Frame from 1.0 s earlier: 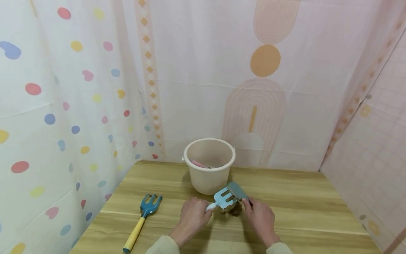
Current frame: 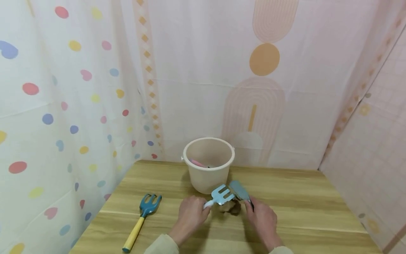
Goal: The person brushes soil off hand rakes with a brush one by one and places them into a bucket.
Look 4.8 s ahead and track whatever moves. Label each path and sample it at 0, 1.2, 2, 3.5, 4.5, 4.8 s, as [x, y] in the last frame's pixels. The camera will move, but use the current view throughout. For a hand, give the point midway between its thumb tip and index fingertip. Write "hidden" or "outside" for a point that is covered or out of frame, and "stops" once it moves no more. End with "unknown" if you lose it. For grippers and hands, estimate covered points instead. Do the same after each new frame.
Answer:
gray-blue cleaning brush: [244, 195] [238, 199] [237, 200] [239, 199] [239, 198] [242, 197]

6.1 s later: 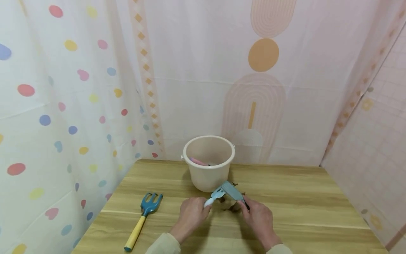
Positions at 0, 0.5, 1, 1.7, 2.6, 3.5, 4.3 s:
light blue hand rake with white handle: [213, 198] [213, 200] [215, 201] [217, 203] stops

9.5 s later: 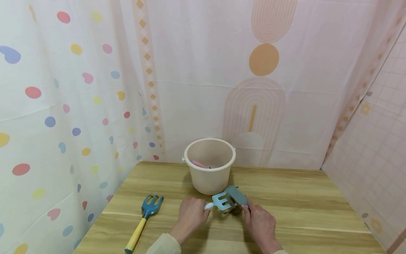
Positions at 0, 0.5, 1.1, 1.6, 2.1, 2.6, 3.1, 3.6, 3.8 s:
light blue hand rake with white handle: [214, 204] [212, 202] [211, 200] [212, 200] [213, 201] [212, 199] [210, 179] [202, 158] [199, 153]
gray-blue cleaning brush: [242, 200] [250, 196] [245, 198] [229, 204] [243, 198] [257, 195] [256, 195] [256, 198] [255, 198]
left hand: [197, 209] [195, 207] [194, 206] [196, 205] [195, 207] [193, 203] [190, 183] [185, 163] [183, 158]
right hand: [235, 202] [242, 197] [237, 202] [224, 204] [236, 201] [248, 200] [248, 201] stops

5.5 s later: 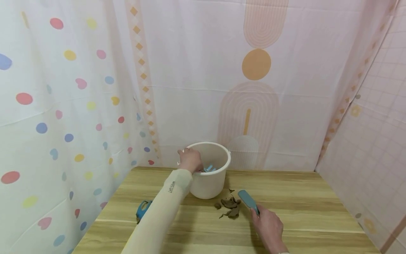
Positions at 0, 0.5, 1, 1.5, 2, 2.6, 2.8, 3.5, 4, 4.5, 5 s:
light blue hand rake with white handle: [207, 169] [205, 170] [201, 169] [195, 168] stops
teal hand rake with yellow handle: [140, 218] [140, 218] [140, 218] [140, 218] [140, 218] [140, 218] [140, 218] [140, 218] [146, 224] [147, 222] [147, 217]
gray-blue cleaning brush: [251, 203] [251, 204] [252, 203] [255, 200] stops
left hand: [188, 165] [191, 166] [187, 163] [179, 155] [163, 157] [146, 177] [141, 185] [133, 220] [132, 229] [130, 228] [131, 223]
right hand: [243, 209] [243, 209] [244, 209] [247, 208] stops

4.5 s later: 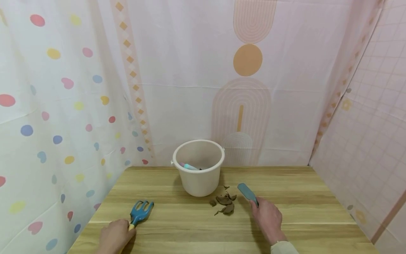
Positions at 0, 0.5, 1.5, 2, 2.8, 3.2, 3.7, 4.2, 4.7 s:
teal hand rake with yellow handle: [133, 225] [132, 220] [144, 221] [158, 214] [177, 212] [188, 211] [194, 210] [196, 212] [197, 211]
gray-blue cleaning brush: [251, 196] [250, 196] [250, 197] [247, 197] [244, 197] [239, 198] [231, 200] [217, 205] [220, 204]
left hand: [123, 229] [125, 224] [133, 225] [152, 216] [171, 215] [181, 214] [185, 214] stops
right hand: [243, 204] [242, 203] [242, 204] [239, 204] [236, 203] [231, 201] [223, 203] [210, 208] [213, 209]

